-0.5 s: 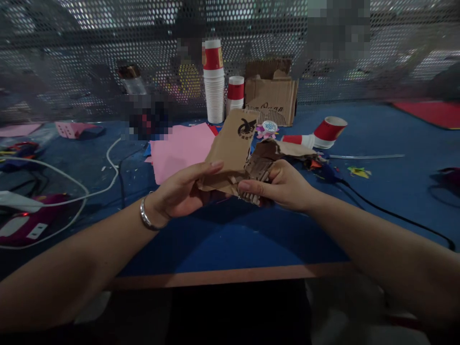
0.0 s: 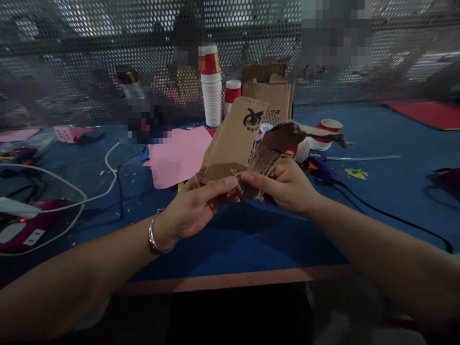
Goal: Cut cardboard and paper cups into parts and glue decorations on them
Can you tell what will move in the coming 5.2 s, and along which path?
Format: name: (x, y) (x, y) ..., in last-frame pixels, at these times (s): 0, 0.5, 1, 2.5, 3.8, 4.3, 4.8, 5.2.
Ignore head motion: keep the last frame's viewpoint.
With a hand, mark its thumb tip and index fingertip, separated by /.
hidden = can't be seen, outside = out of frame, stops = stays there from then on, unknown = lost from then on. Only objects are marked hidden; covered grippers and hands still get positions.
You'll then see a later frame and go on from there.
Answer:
brown cardboard piece with black logo: (231, 146) (221, 158) (215, 150) (208, 188) stops
corrugated cardboard strip: hidden hidden (261, 165) (256, 151) (252, 168) (253, 153) (238, 156) (226, 176)
large pink paper sheet: (178, 157) (178, 157) (178, 157) (187, 156) (214, 85) (213, 90) stops
left hand: (241, 178)/(240, 175) (243, 176)/(237, 185) (235, 166)/(227, 177) (164, 159)/(152, 156) (187, 88)/(190, 92) (205, 117)/(205, 107) (244, 137)/(239, 146) (204, 146)/(204, 153)
right hand: (238, 178)/(258, 199) (229, 187)/(242, 201) (224, 180)/(240, 190) (232, 170)/(249, 191) (233, 172)/(248, 196) (231, 171)/(253, 189) (232, 192)/(253, 195) (235, 210)/(253, 210)

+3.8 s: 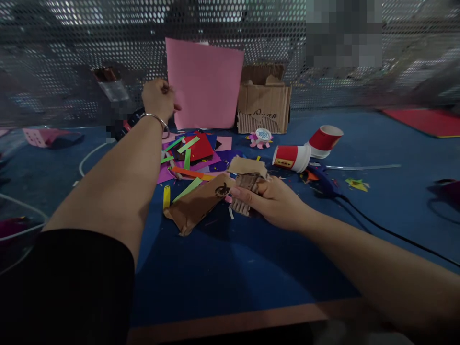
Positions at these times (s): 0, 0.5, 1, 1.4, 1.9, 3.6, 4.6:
corrugated cardboard strip: (247, 182) (247, 167) (231, 172) (216, 196) (216, 188) (206, 221) (200, 224)
large pink paper sheet: (205, 86) (203, 93) (203, 93) (203, 93) (203, 93) hidden (202, 107)
left hand: (176, 89)/(180, 93) (195, 121)/(195, 110) (238, 150)/(231, 158) (191, 157)/(192, 166) (200, 174)/(196, 169) unknown
right hand: (225, 189)/(243, 213) (222, 188)/(248, 207) (223, 218)/(248, 216) (226, 247)/(248, 238) (225, 218)/(243, 222) (227, 217)/(238, 221) (226, 212)/(238, 218)

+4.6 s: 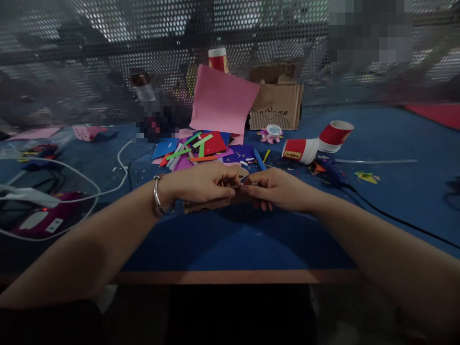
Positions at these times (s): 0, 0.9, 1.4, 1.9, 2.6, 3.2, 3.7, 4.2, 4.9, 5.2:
corrugated cardboard strip: (216, 201) (219, 168) (222, 169) (238, 188) (241, 214) (244, 202) (244, 198) (246, 195) (208, 173) (226, 181)
small cardboard scrap: hidden hidden hidden hidden hidden hidden hidden hidden (259, 195) (250, 211)
left hand: (235, 196)/(238, 197) (225, 160)/(224, 162) (228, 161)/(230, 165) (241, 190)/(242, 195) (255, 213)/(237, 219) (270, 192)/(249, 203) (261, 215)/(239, 214) (261, 208)/(240, 210) (226, 156)/(224, 161) (242, 181)/(237, 177)
right hand: (237, 192)/(248, 199) (265, 199)/(270, 196) (267, 201)/(271, 197) (254, 181)/(253, 172) (245, 216)/(269, 223) (253, 205)/(272, 210) (248, 212)/(264, 214) (248, 210)/(262, 215) (244, 213)/(274, 208) (242, 210)/(261, 210)

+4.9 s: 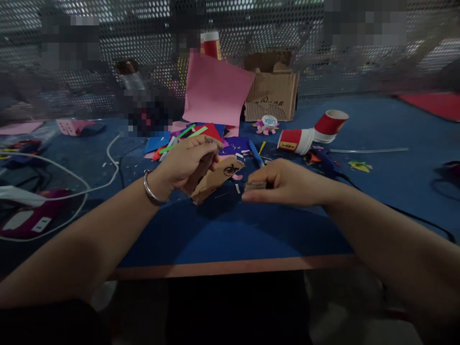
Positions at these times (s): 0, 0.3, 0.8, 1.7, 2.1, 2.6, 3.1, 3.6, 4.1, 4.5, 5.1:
corrugated cardboard strip: (203, 165) (222, 173) (235, 174) (234, 199) (240, 184) (243, 187) (207, 166) (218, 163) (234, 170) (234, 181) (246, 190)
small cardboard scrap: (256, 185) (247, 202) (246, 206) stops
small cardboard scrap: hidden hidden hidden hidden hidden hidden (268, 172) (242, 200) stops
left hand: (222, 148)/(219, 152) (238, 172)/(233, 168) (242, 185)/(237, 177) (263, 195)/(234, 203) (261, 184)/(240, 190) (259, 200)/(240, 199) (227, 147)/(221, 156) (230, 163)/(227, 163) (239, 182)/(236, 163) (239, 184)/(232, 191) (272, 181)/(241, 191)
right hand: (240, 203)/(270, 198) (238, 201)/(257, 201) (240, 177)/(250, 184) (244, 201)/(271, 204) (247, 194)/(260, 194) (249, 205)/(256, 210) (247, 190)/(272, 194) (236, 192)/(248, 196) (239, 174)/(248, 179) (238, 188)/(247, 190) (247, 193)/(275, 197)

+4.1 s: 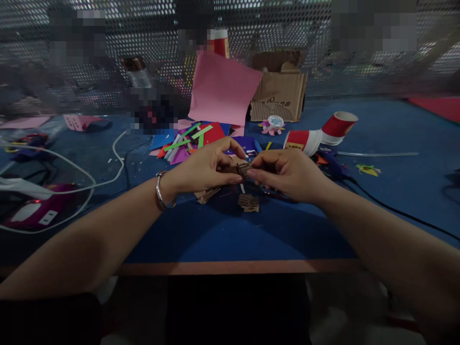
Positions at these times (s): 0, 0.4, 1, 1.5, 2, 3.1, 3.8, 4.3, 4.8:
corrugated cardboard strip: (239, 170) (239, 181) (254, 191) (255, 186) (253, 181) (254, 170) (208, 157) (231, 152) (241, 164)
small cardboard scrap: hidden hidden hidden hidden hidden hidden (280, 152) (241, 196) (241, 196)
left hand: (244, 183)/(242, 163) (245, 185)/(237, 191) (281, 182)/(248, 191) (275, 175)/(251, 183) (274, 169)/(254, 176) (265, 154)/(253, 171) (225, 139)/(217, 153) (231, 158)/(232, 149) (247, 157)/(242, 170)
right hand: (245, 174)/(253, 179) (243, 188)/(252, 191) (255, 193)/(283, 198) (258, 187)/(280, 193) (258, 176)/(284, 191) (253, 172)/(275, 182) (254, 153)/(265, 170) (242, 177)/(241, 180) (251, 167)/(250, 170)

